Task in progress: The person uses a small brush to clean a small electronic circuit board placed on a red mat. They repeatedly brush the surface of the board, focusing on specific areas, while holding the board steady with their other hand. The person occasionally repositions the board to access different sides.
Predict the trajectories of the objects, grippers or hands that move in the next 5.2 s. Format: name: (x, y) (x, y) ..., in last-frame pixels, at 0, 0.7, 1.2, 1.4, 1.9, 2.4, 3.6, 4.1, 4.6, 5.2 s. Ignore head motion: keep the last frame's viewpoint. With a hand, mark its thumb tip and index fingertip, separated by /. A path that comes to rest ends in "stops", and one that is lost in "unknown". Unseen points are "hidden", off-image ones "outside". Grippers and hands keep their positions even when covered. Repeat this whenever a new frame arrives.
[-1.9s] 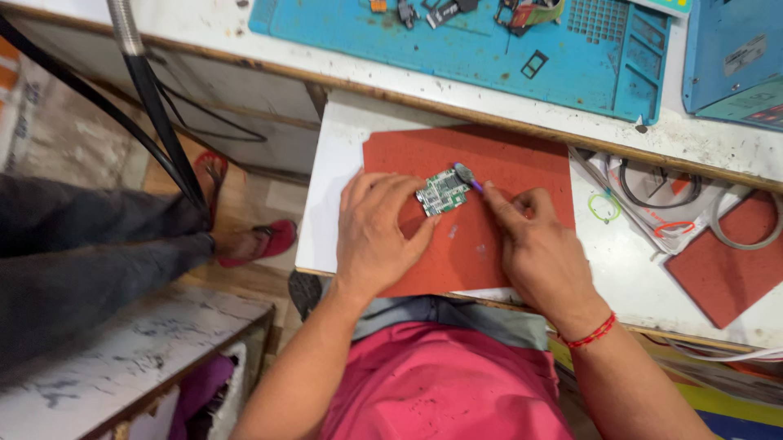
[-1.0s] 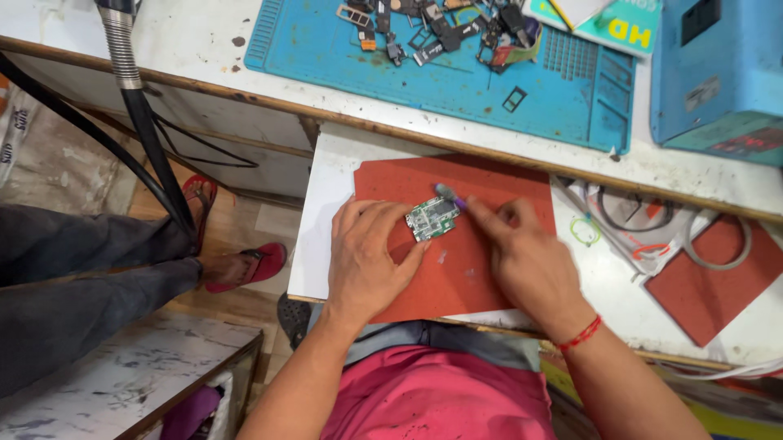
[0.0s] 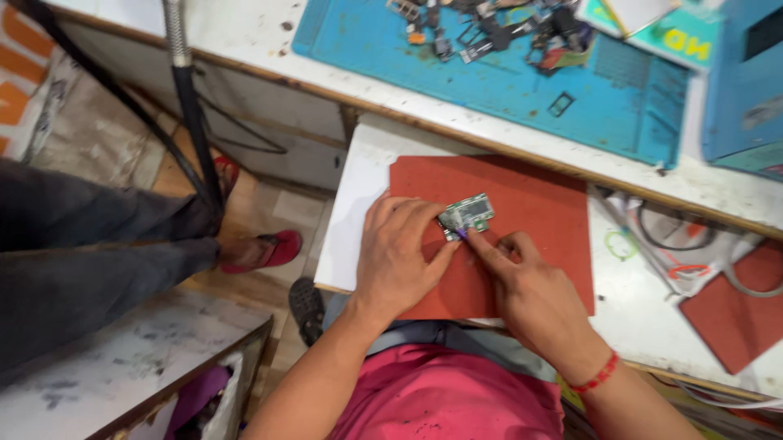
small green circuit board: (466, 215) (466, 214) (463, 217) (463, 217) (463, 219) (464, 217) (460, 222) (461, 218) (458, 230) (456, 229)
small purple-handled brush: (462, 232) (454, 239) (458, 236) (476, 226) (479, 219) (462, 234) (478, 214) (455, 213) (456, 243) (465, 225)
right hand: (504, 273)/(471, 230) (495, 279)/(467, 241) (499, 280)/(466, 237) (516, 276)/(487, 227) (514, 264)/(488, 218) (506, 274)/(471, 228) (512, 259)/(489, 215) (488, 253)/(470, 214) (489, 284)/(461, 240) (502, 271)/(476, 226)

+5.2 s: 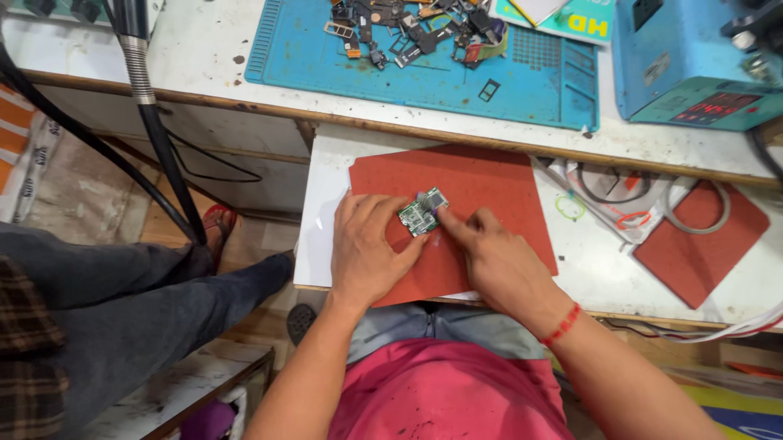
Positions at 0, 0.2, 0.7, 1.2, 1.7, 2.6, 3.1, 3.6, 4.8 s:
small purple-handled brush: (434, 210) (445, 204) (442, 211) (460, 206) (456, 216) (421, 232) (430, 220) (445, 201) (420, 227)
right hand: (474, 248)/(445, 210) (485, 243)/(453, 199) (483, 245)/(453, 206) (485, 234)/(467, 205) (486, 244)/(461, 207) (472, 267)/(429, 228) (475, 251)/(440, 213) (477, 230)/(454, 197) (461, 256)/(428, 224)

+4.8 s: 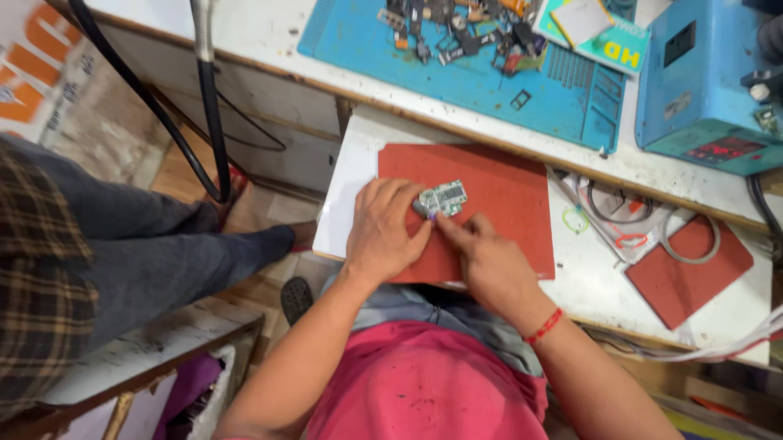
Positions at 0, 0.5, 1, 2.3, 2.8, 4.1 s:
small purple-handled brush: (432, 216) (449, 204) (437, 214) (462, 202) (448, 219) (441, 218)
right hand: (466, 249)/(440, 215) (483, 236)/(455, 201) (477, 242)/(445, 209) (497, 231)/(469, 198) (485, 255)/(457, 217) (482, 254)/(451, 217)

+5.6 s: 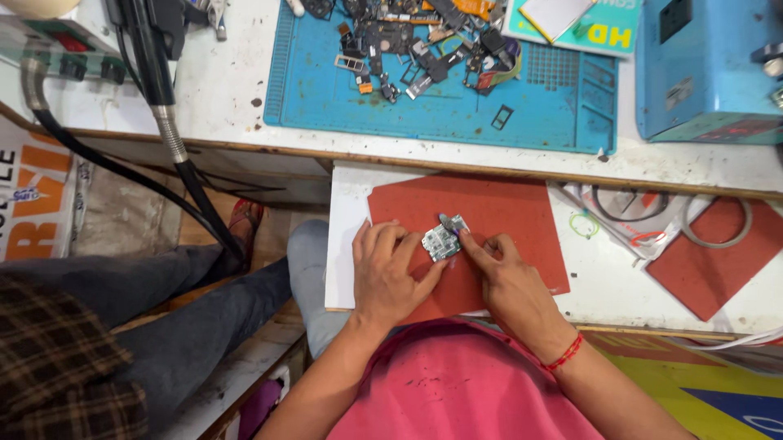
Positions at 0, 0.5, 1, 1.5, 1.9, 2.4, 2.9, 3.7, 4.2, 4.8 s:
small purple-handled brush: (455, 231) (457, 229) (457, 224) (466, 225) (472, 240) (468, 234) (473, 220) (460, 228) (463, 256) (439, 249)
right hand: (489, 272)/(464, 232) (491, 263)/(464, 228) (494, 255)/(466, 223) (499, 258)/(478, 224) (503, 270)/(479, 232) (498, 269)/(474, 232) (501, 257)/(480, 217) (492, 268)/(469, 228) (502, 289)/(467, 251) (480, 283)/(446, 245)

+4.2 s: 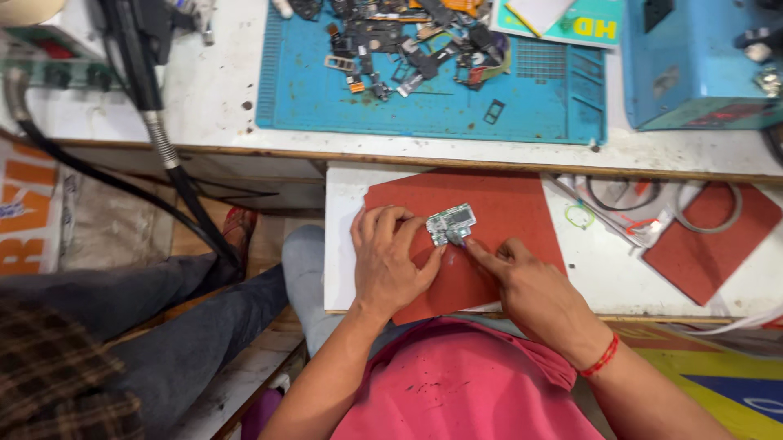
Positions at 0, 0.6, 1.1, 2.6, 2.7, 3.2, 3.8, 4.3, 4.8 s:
small purple-handled brush: (464, 243) (439, 237) (447, 240) (446, 235) (454, 225) (460, 217) (445, 221) (431, 216) (447, 221)
right hand: (504, 274)/(467, 239) (482, 270)/(446, 234) (481, 277)/(451, 240) (484, 269)/(451, 233) (488, 258)/(460, 220) (491, 247)/(465, 211) (487, 248)/(449, 217) (463, 250)/(442, 219) (484, 250)/(450, 217)

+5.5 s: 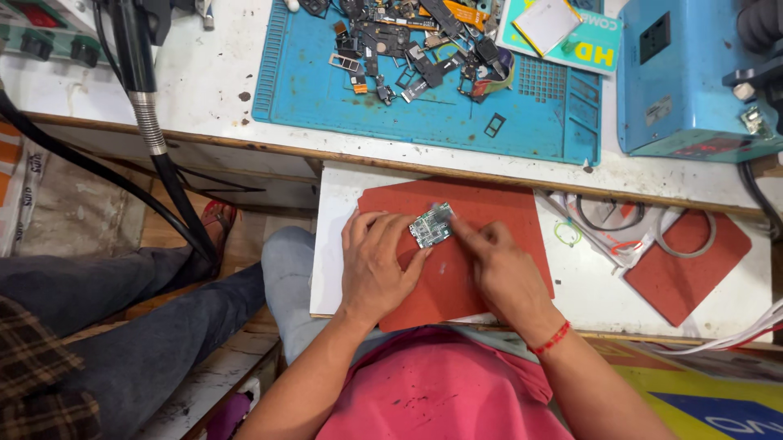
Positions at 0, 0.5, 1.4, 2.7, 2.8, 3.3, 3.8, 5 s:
small purple-handled brush: (448, 218) (444, 230) (428, 243) (440, 239) (463, 212) (454, 215) (439, 235) (452, 244)
right hand: (477, 253)/(457, 221) (480, 267)/(453, 228) (464, 272)/(433, 241) (480, 273)/(445, 238) (496, 244)/(470, 204) (482, 252)/(463, 214) (469, 267)/(443, 236) (475, 273)/(457, 240)

